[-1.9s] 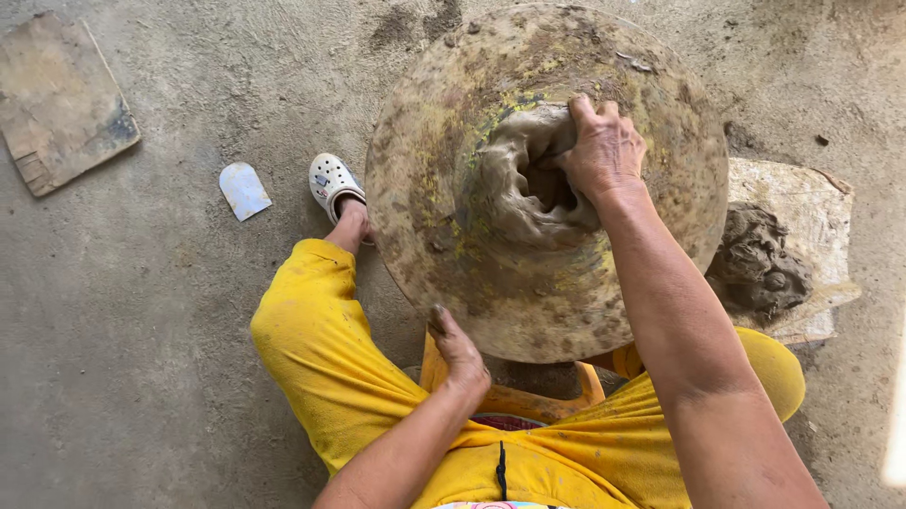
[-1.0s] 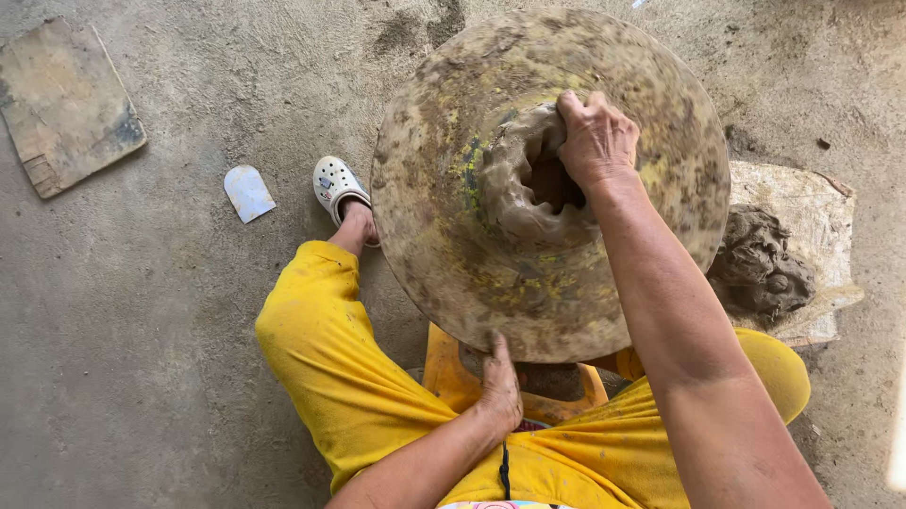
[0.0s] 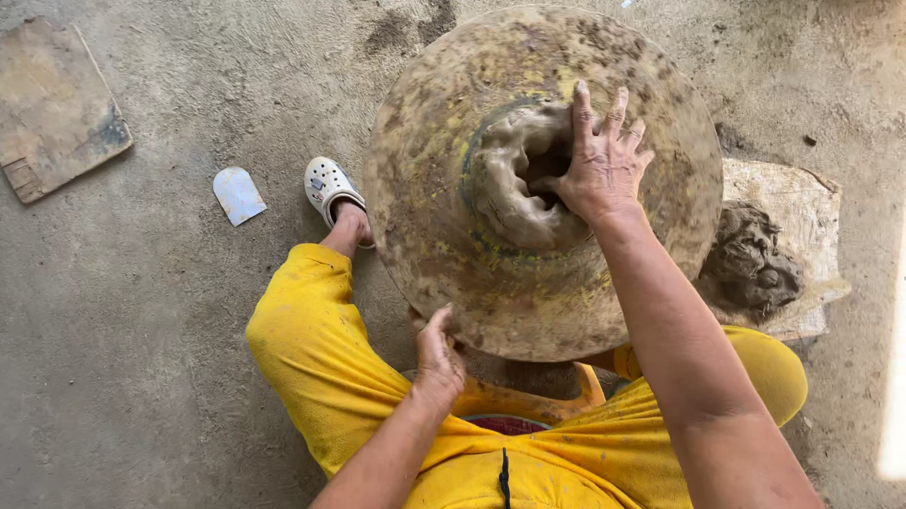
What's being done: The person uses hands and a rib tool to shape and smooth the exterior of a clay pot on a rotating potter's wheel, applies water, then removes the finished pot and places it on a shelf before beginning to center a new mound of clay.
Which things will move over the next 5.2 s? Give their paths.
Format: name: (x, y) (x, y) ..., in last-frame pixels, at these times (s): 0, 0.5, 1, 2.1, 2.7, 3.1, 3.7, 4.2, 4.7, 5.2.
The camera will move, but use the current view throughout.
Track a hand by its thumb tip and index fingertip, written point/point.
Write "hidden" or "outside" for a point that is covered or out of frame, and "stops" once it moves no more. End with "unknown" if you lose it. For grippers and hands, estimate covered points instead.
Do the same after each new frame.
left hand: (464, 311)/(459, 312) (532, 351)/(533, 348) (538, 349)/(528, 349) (520, 346)/(508, 339) (538, 359)/(520, 357) (496, 348)/(471, 339) (554, 361)/(563, 343) (408, 225)/(356, 222) (562, 395)/(554, 375) (560, 395)/(561, 373)
right hand: (545, 185)/(572, 73) (542, 149)/(561, 97) (556, 154)/(570, 103) (570, 144)/(566, 82) (579, 142)/(548, 74) (579, 153)/(566, 72) (591, 138)/(596, 84) (608, 232)/(608, 212) (591, 239)/(603, 216) (593, 240)/(606, 220)

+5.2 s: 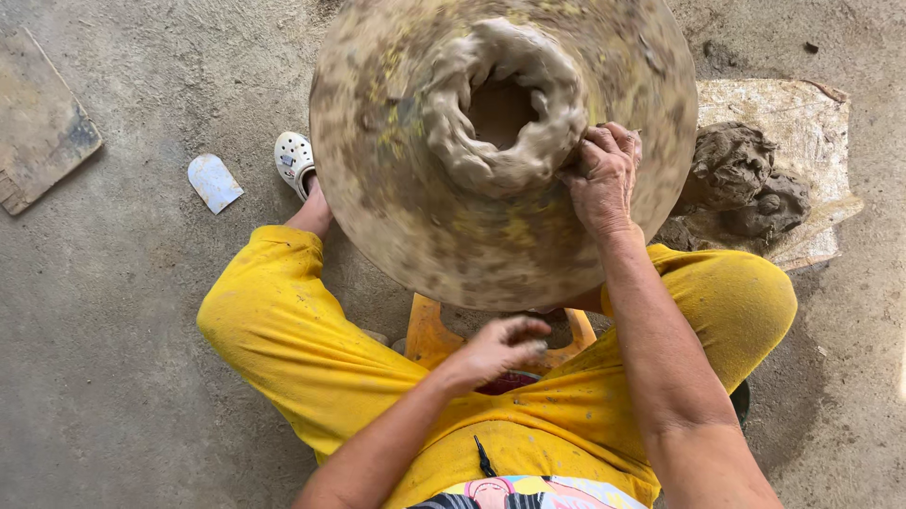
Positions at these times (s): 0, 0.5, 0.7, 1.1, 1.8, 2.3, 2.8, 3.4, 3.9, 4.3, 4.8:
round clay-stained potter's wheel: (504, 131) (501, 131) (503, 129) (505, 127) (508, 129) (506, 132) (513, 128) (506, 132) (503, 130) (503, 130) (476, 117)
left hand: (539, 340)/(541, 320) (356, 212)/(338, 219) (428, 270)/(405, 275) (363, 214)/(337, 224) (428, 267)/(424, 268) (541, 348)/(528, 325) (341, 126)/(296, 100) (544, 339)/(540, 326) (550, 349)/(543, 331) (548, 349)/(542, 332) (530, 347)/(527, 331)
right hand: (560, 176)/(570, 152) (546, 190)/(560, 160) (546, 190)/(563, 162) (545, 187)/(559, 161) (550, 175)/(559, 159) (543, 183)/(556, 161) (545, 183)/(557, 163) (542, 185)/(557, 164) (536, 188)/(550, 164) (523, 206)/(542, 187) (784, 282)/(827, 268)

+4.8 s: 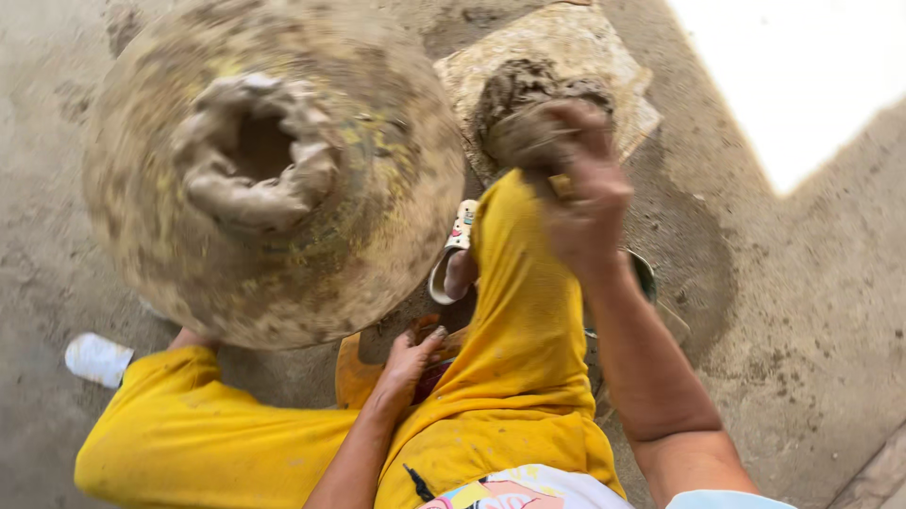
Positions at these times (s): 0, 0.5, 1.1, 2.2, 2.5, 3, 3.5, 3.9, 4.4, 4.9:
round clay-stained potter's wheel: (273, 170) (273, 170) (273, 170) (303, 166) (329, 168) (328, 168) (323, 169) (275, 167) (319, 169) (310, 169)
hollow wet clay pot: (256, 151) (256, 151) (256, 151) (256, 151) (262, 152) (288, 159) stops
left hand: (441, 333)/(437, 320) (431, 329)/(425, 316) (437, 331)/(429, 321) (189, 236)/(161, 232) (188, 278)/(169, 295) (430, 334)/(431, 322) (433, 344)/(430, 324) (136, 232)/(115, 223) (274, 318)/(249, 346) (247, 319)/(239, 340)

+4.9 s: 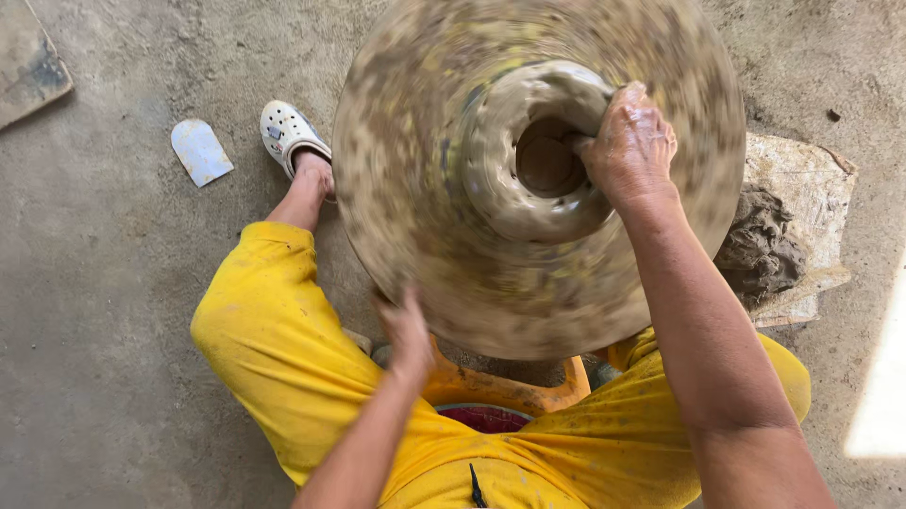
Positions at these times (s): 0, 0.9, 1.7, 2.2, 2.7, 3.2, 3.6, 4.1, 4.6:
left hand: (403, 268)/(369, 268) (347, 183)/(287, 153) (533, 388)/(524, 378) (538, 402)/(532, 378) (416, 169)/(406, 137) (416, 283)/(368, 276) (399, 251)/(351, 235) (343, 111)/(296, 96) (538, 404)/(528, 387)
right hand: (575, 146)/(623, 109) (572, 144)/(620, 100) (566, 144)/(618, 97) (560, 150)/(621, 97) (566, 153)/(624, 100) (568, 154)/(628, 93) (567, 151)/(635, 79) (576, 145)/(633, 71) (588, 144)/(626, 83)

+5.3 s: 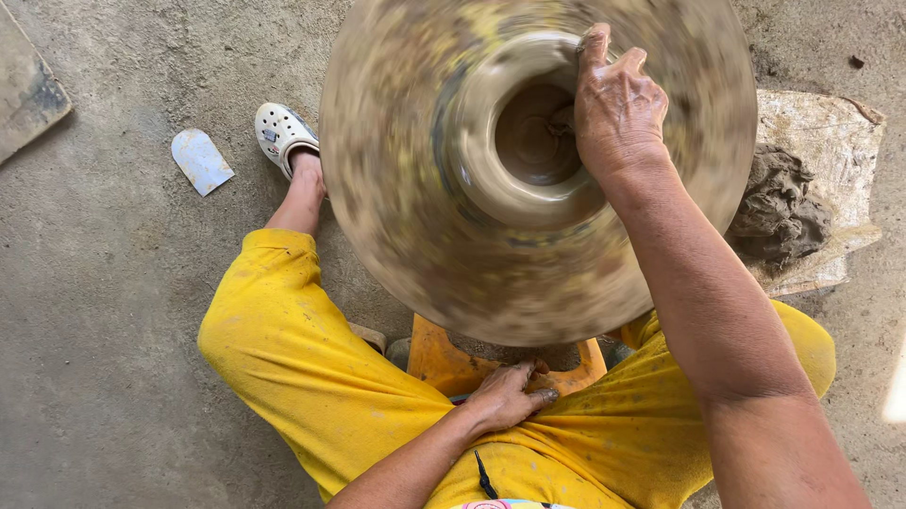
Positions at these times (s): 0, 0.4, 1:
left hand: (554, 397)/(541, 370) (558, 414)/(550, 378) (402, 152)/(406, 126)

